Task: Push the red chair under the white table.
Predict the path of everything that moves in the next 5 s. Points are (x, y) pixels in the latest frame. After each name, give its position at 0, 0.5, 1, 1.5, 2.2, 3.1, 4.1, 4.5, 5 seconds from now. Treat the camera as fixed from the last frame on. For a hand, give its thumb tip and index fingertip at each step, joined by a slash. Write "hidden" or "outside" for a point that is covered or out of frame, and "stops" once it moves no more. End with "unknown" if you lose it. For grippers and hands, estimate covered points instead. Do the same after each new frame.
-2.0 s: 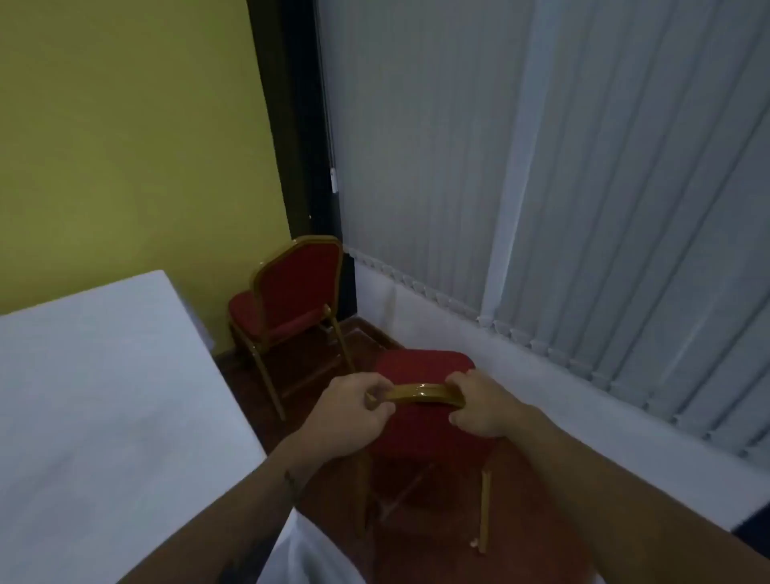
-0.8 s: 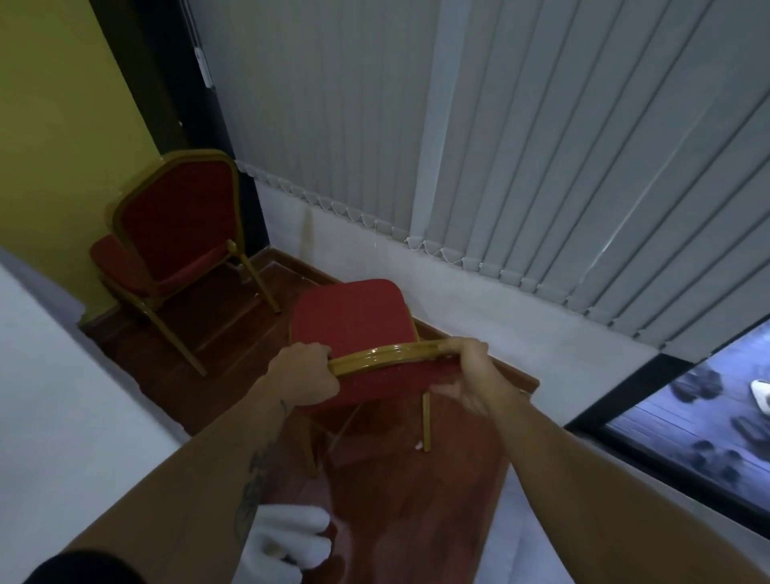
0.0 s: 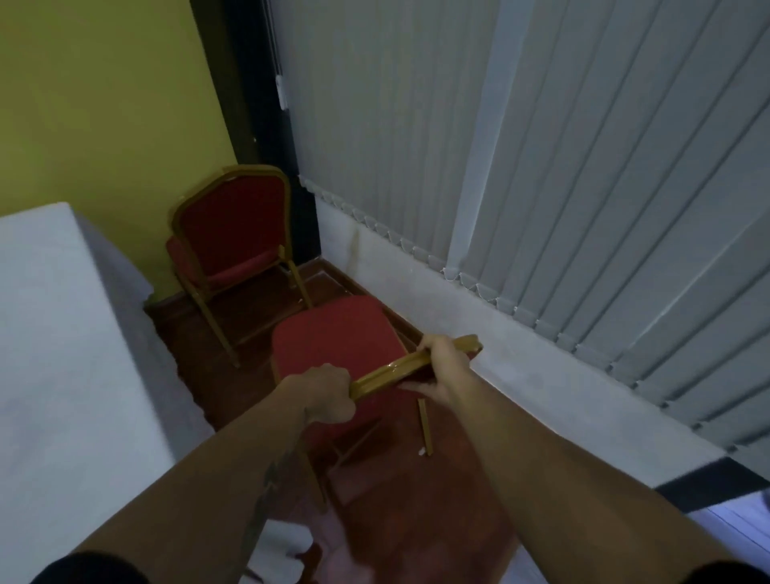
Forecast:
red chair with gold frame: (359, 371) (334, 368) (336, 349) (383, 337) (348, 356) (300, 307) (254, 314) (265, 310) (210, 245)
red chair with gold frame: (235, 250) (235, 250) (235, 250) (235, 250) (235, 250) (235, 250) (235, 250) (235, 250) (225, 268)
left hand: (344, 409)/(342, 406) (365, 400)/(354, 392) (340, 384)/(332, 379) (424, 347)/(408, 351) (416, 329)/(398, 336) (350, 278)/(337, 287) (302, 286)/(288, 297) (291, 262)/(270, 275) (238, 179)/(238, 186)
right hand: (417, 353)/(419, 347) (398, 321)/(400, 318) (373, 311)/(401, 291) (413, 279)/(409, 256) (377, 269)/(364, 261) (308, 238)/(291, 234) (254, 247)/(242, 245) (243, 237)/(246, 240) (264, 172)/(245, 162)

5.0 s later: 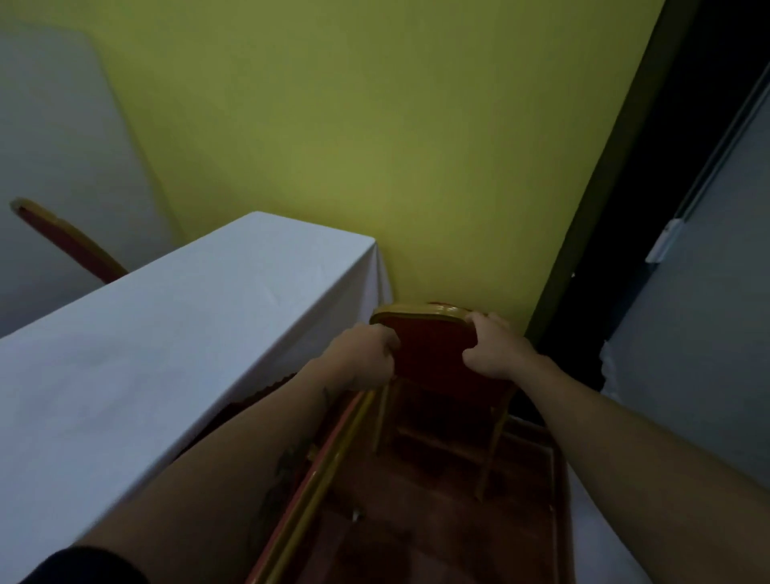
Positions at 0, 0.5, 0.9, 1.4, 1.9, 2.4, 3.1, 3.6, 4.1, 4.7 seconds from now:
red chair with gold frame: (433, 367) (451, 364) (452, 370) (448, 382) (443, 386) (413, 377) (392, 364) (370, 337) (364, 319) (378, 326)
left hand: (386, 357)/(400, 355) (442, 330)/(441, 296) (446, 325)/(445, 324) (460, 387)/(463, 368) (447, 391)/(452, 389) (466, 390)/(462, 384) (478, 353)/(464, 349) (432, 327)/(426, 326) (406, 316)/(404, 316) (375, 322)/(372, 319)
right hand: (465, 356)/(466, 321) (500, 350)/(484, 338) (507, 353)/(484, 345) (570, 371)/(554, 366) (508, 358)/(528, 367) (510, 336)/(510, 336) (476, 299)/(477, 300) (435, 280)/(434, 280) (416, 268)/(414, 270) (419, 264)/(424, 263)

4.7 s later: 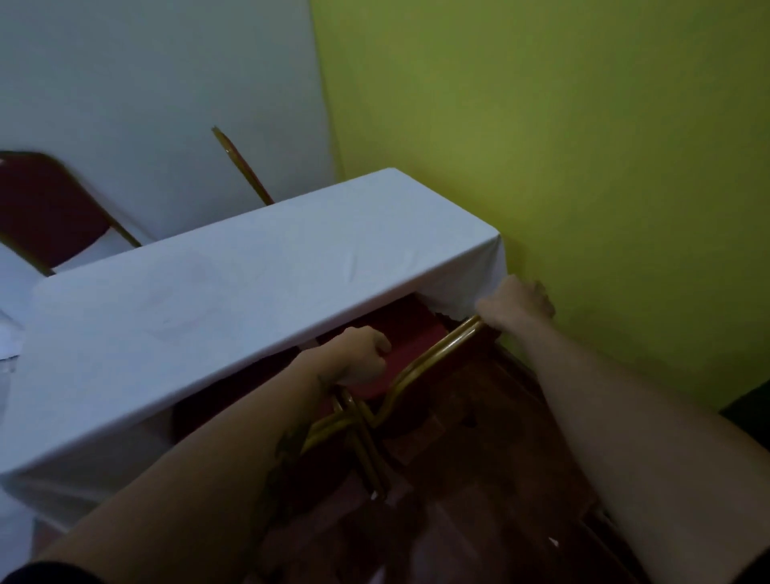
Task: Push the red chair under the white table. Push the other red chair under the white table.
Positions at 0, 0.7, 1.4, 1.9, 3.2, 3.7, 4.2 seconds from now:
red chair with gold frame: (409, 355) (566, 401) stops
red chair with gold frame: (60, 229) (60, 229) (60, 229) (60, 229) (72, 238) (98, 236) (123, 244)
left hand: (378, 360)/(389, 351) outside outside outside outside outside (12, 166)/(33, 167)
right hand: (486, 300)/(501, 299) (76, 344)/(88, 326) outside outside outside outside outside/(19, 173)

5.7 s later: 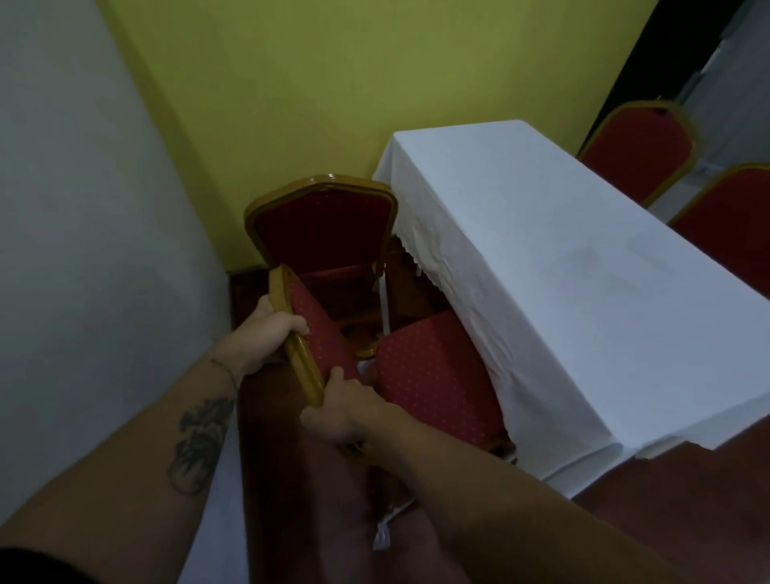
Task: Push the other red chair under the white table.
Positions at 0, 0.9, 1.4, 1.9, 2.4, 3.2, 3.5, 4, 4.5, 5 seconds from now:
red chair with gold frame: (385, 379) (435, 362) (409, 331) stops
red chair with gold frame: (327, 253) (327, 253) (327, 253) (326, 234) (315, 242) (298, 258) (312, 258) (341, 251) (363, 243) (374, 236)
left hand: (313, 330)/(294, 306) (398, 272)/(366, 264) (310, 195)/(312, 204) (304, 170)/(292, 192) (270, 180)/(244, 202) (202, 196)/(192, 201) (217, 189)/(214, 183) (251, 172)/(245, 161) (294, 153)/(295, 149) (314, 141)/(314, 145)
right hand: (302, 409)/(338, 365) (395, 336)/(410, 316) (390, 214)/(385, 197) (353, 196)/(356, 176) (326, 201)/(328, 194) (236, 239)/(249, 229) (239, 234)/(247, 211) (258, 218)/(267, 183) (290, 197)/(310, 180) (311, 192)/(327, 173)

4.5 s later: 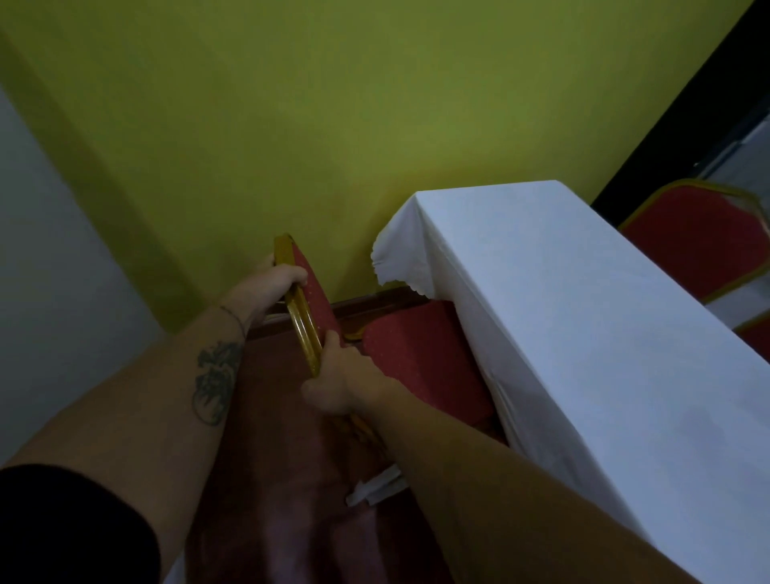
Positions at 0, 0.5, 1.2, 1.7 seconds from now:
red chair with gold frame: (379, 355) (395, 343) (402, 338) (405, 356)
left hand: (306, 282)/(306, 271) (339, 261)/(337, 261) (353, 260)/(336, 261) (388, 339)/(387, 342)
right hand: (305, 386)/(333, 332) (338, 363)/(358, 312) (368, 371)/(379, 312) (429, 468)/(447, 458)

